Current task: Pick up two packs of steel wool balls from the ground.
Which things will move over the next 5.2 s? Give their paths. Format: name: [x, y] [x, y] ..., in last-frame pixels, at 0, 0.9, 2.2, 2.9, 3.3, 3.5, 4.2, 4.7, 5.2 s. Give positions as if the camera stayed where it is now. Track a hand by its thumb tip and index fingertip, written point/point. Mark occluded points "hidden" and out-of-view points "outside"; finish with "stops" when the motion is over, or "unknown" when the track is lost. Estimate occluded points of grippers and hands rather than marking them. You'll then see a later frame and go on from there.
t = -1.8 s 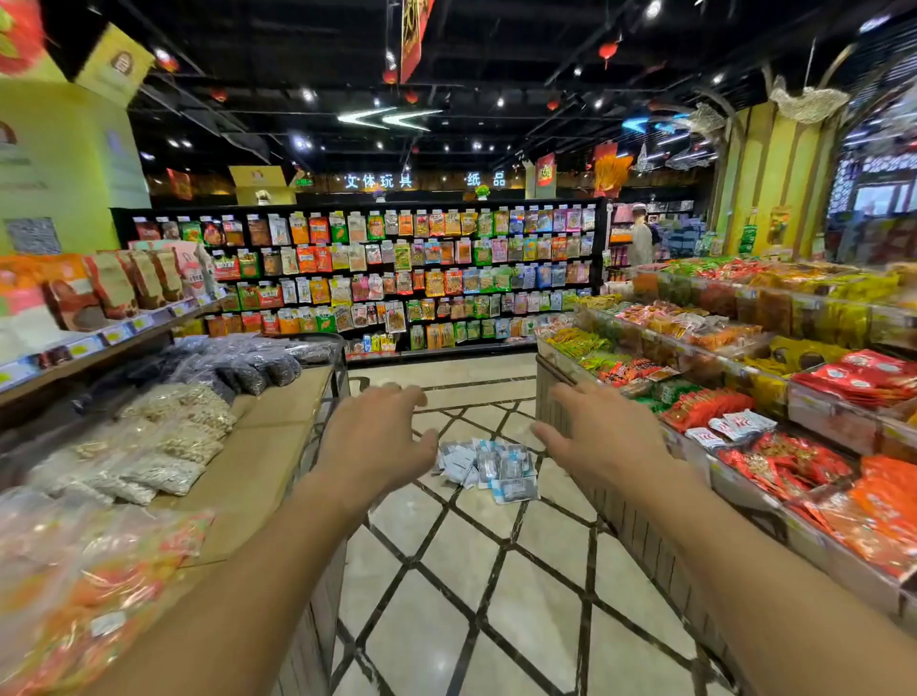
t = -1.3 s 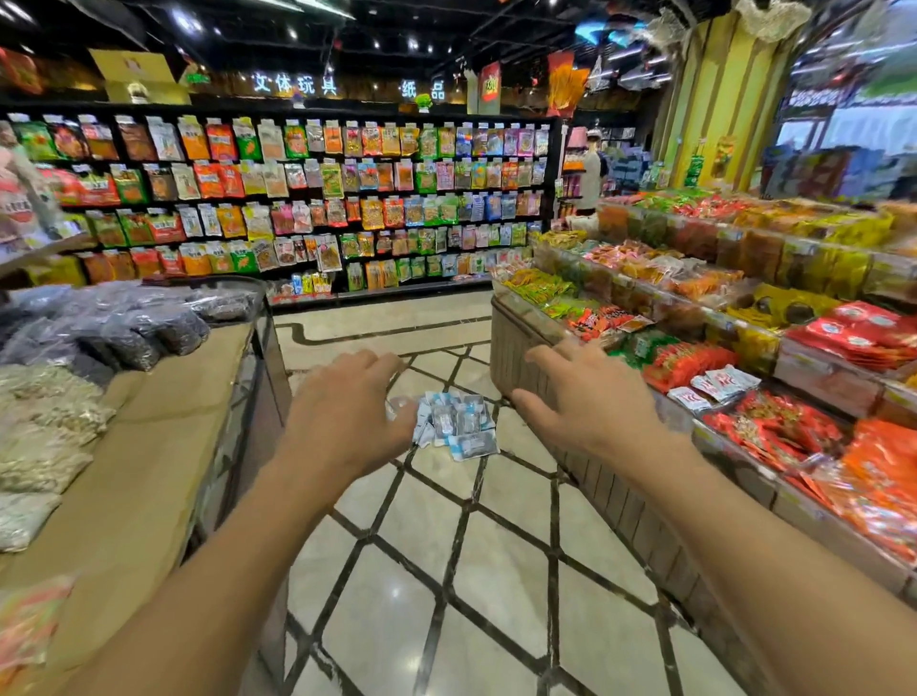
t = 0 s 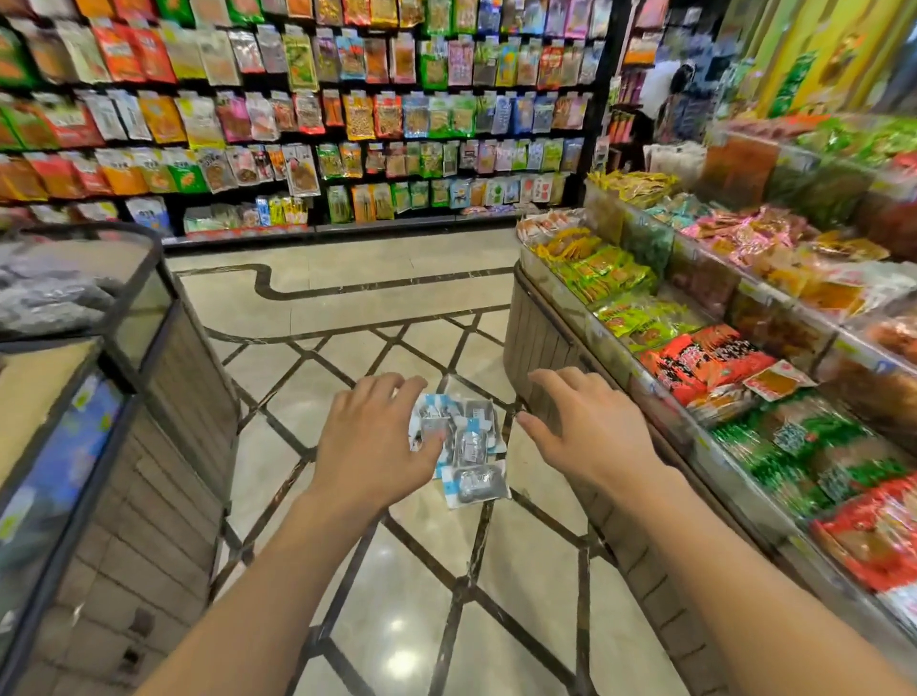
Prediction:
clear steel wool pack with blue stripe: [471, 445] [471, 445] [471, 445] [471, 439] [474, 433] [461, 418] [420, 300] [368, 200] [291, 168]
clear steel wool pack with blue stripe: [477, 484] [477, 484] [477, 484] [476, 485] [479, 477] [482, 457] [469, 318] [427, 200] [330, 165]
left hand: [436, 433]/[419, 390] [446, 308]/[430, 307] [452, 439]/[442, 438] [473, 460]/[457, 449] [471, 452]/[462, 450] [461, 437]/[456, 434] [425, 313]/[416, 312] [375, 214]/[362, 214] [304, 188]/[272, 200]
right hand: [517, 412]/[532, 374] [490, 305]/[497, 289] [472, 457]/[473, 448] [479, 494]/[485, 472] [478, 483]/[484, 474] [483, 461]/[490, 458] [467, 321]/[478, 319] [421, 187]/[441, 194] [326, 151]/[326, 154]

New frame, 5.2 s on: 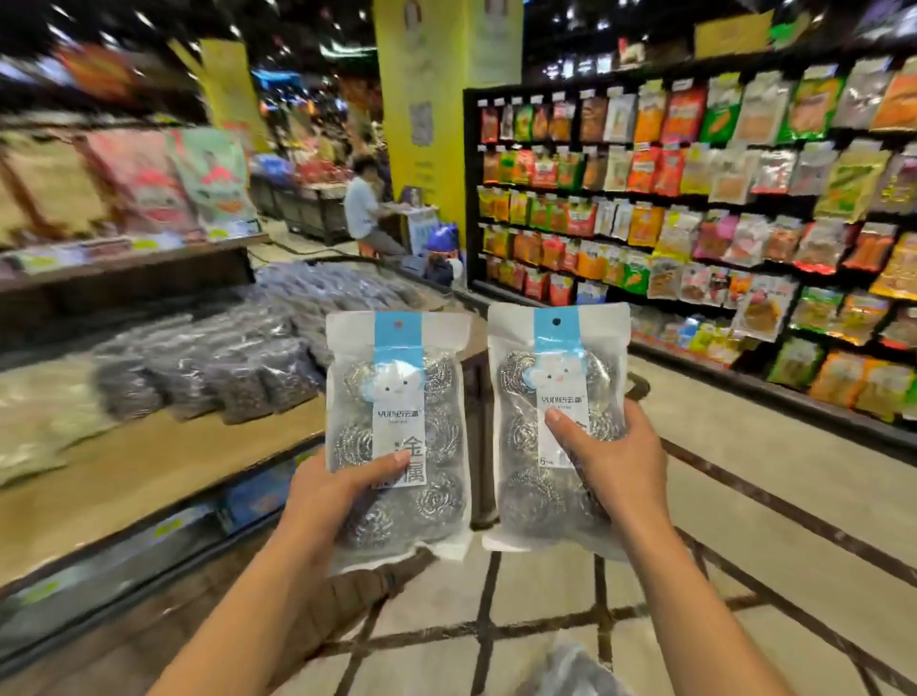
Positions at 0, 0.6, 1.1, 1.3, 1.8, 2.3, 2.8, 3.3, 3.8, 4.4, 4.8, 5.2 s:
clear steel wool pack with blue stripe: [398, 435] outside hidden hidden hidden hidden hidden hidden hidden hidden hidden hidden
clear steel wool pack with blue stripe: [560, 426] outside hidden hidden hidden hidden hidden hidden hidden hidden hidden hidden
left hand: [414, 470]/[397, 445] outside unknown
right hand: [545, 411]/[590, 396] outside unknown

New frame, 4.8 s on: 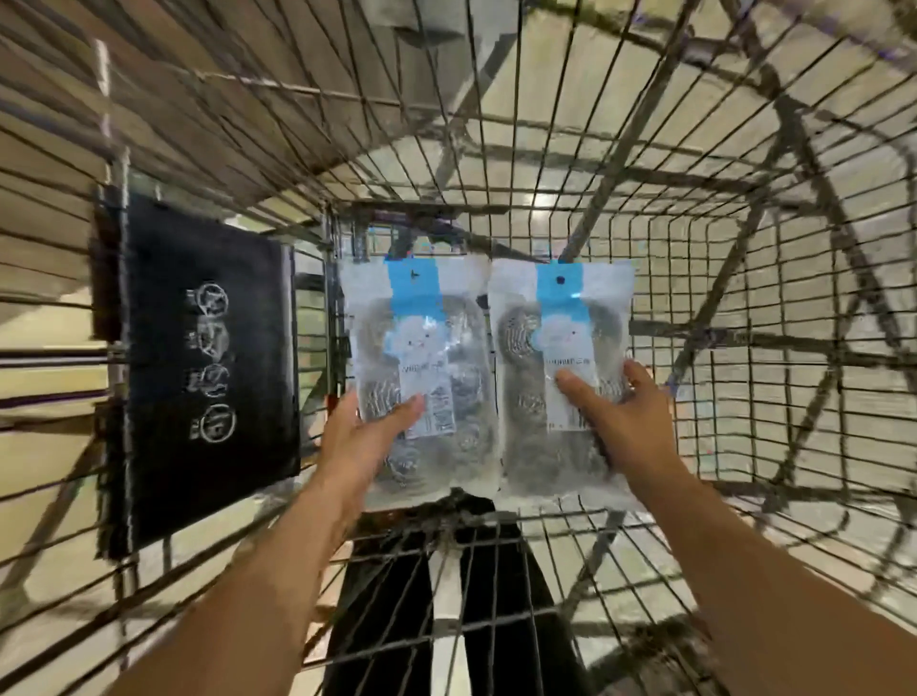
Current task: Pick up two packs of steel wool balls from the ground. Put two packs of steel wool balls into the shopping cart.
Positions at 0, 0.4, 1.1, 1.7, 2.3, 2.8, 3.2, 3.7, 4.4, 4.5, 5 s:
clear steel wool pack with blue stripe: [563, 380] [544, 384] [552, 403] [552, 403] hidden hidden hidden hidden hidden hidden hidden
left hand: [435, 392]/[371, 369] [440, 399]/[392, 389] [405, 380]/[381, 310] unknown
right hand: [557, 384]/[583, 370] [531, 396]/[562, 374] [521, 347]/[555, 301] unknown

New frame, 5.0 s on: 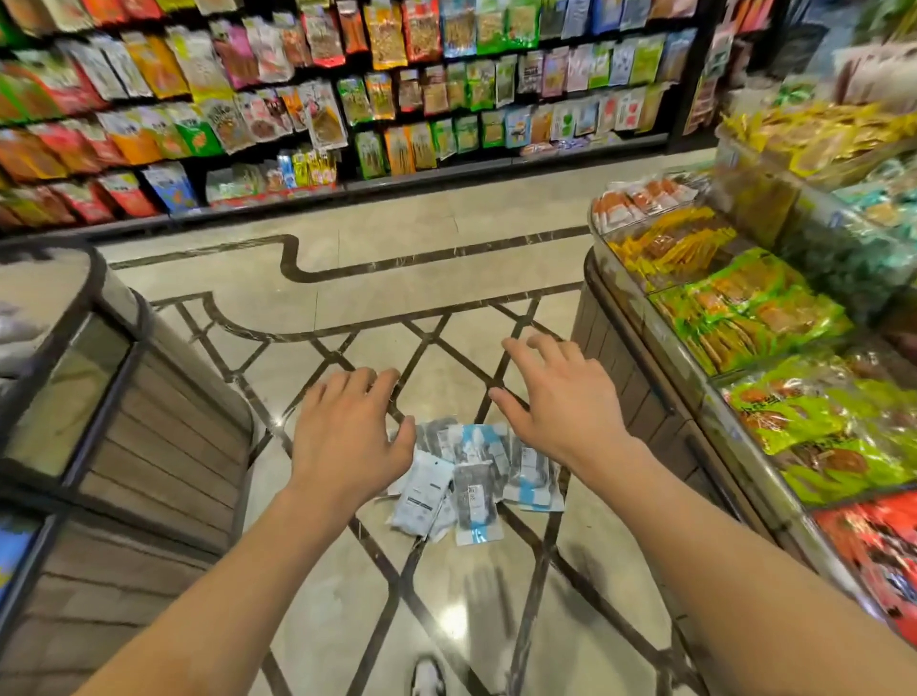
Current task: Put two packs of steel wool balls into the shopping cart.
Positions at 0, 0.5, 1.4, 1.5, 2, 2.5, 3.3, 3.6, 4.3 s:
steel wool pack with white printed back: [421, 494] [421, 494] [421, 494] [421, 494] [426, 488] [425, 489] [363, 323] [295, 220] outside
clear steel wool pack with blue stripe: [476, 502] [476, 502] [476, 502] [476, 502] [474, 496] [469, 494] [430, 312] [383, 204] [152, 140]
left hand: [409, 424]/[388, 389] [395, 343]/[387, 329] [429, 465]/[423, 453] [430, 476]/[423, 464] [432, 493]/[421, 474] [434, 485]/[415, 486] [372, 315]/[356, 309] [306, 211]/[289, 205] outside
right hand: [492, 387]/[510, 343] [452, 340]/[466, 312] [463, 473]/[473, 459] [466, 486]/[475, 472] [469, 500]/[490, 486] [461, 478]/[480, 479] [412, 286]/[442, 288] [357, 164]/[399, 169] [104, 92]/[139, 74]

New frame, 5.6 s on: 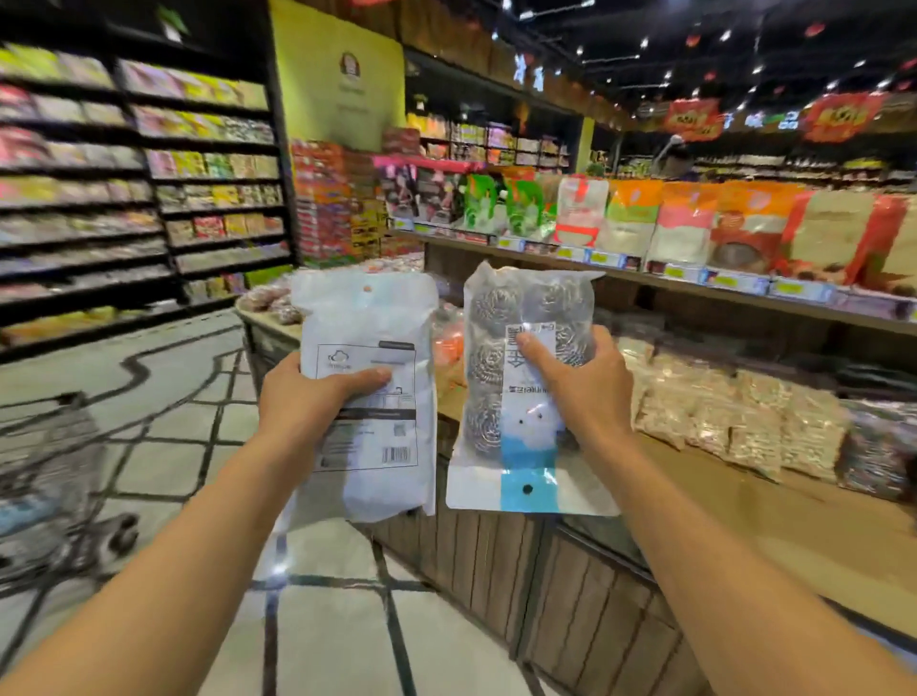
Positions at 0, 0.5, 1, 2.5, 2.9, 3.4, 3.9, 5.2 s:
steel wool pack with white printed back: [367, 395] [238, 346] [168, 321] outside outside outside outside outside
clear steel wool pack with blue stripe: [529, 387] [360, 333] [269, 313] [17, 306] outside outside [29, 502] outside
left hand: [391, 377]/[365, 360] [261, 321]/[232, 316] [185, 299]/[161, 298] outside outside outside outside outside
right hand: [519, 333]/[557, 334] [344, 287]/[371, 285] [250, 271]/[275, 267] outside/[0, 301] outside outside outside/[3, 502] outside

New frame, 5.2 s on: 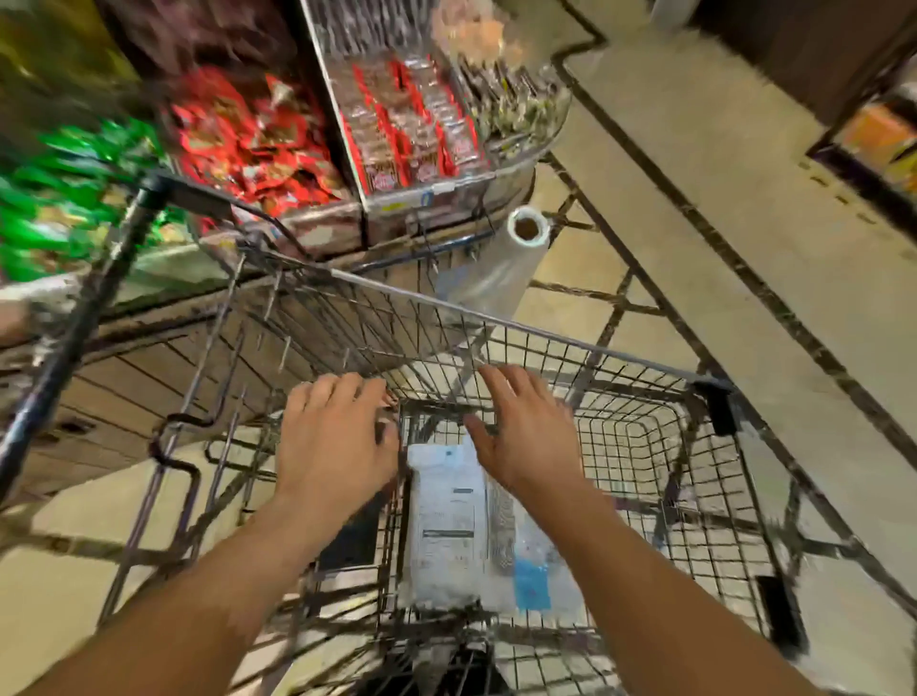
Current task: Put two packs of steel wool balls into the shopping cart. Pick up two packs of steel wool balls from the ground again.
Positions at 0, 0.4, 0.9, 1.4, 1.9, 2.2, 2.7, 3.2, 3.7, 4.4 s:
left hand: [390, 424]/[377, 392] [94, 213]/[32, 148] unknown
right hand: [466, 410]/[481, 359] [310, 169]/[324, 65] unknown

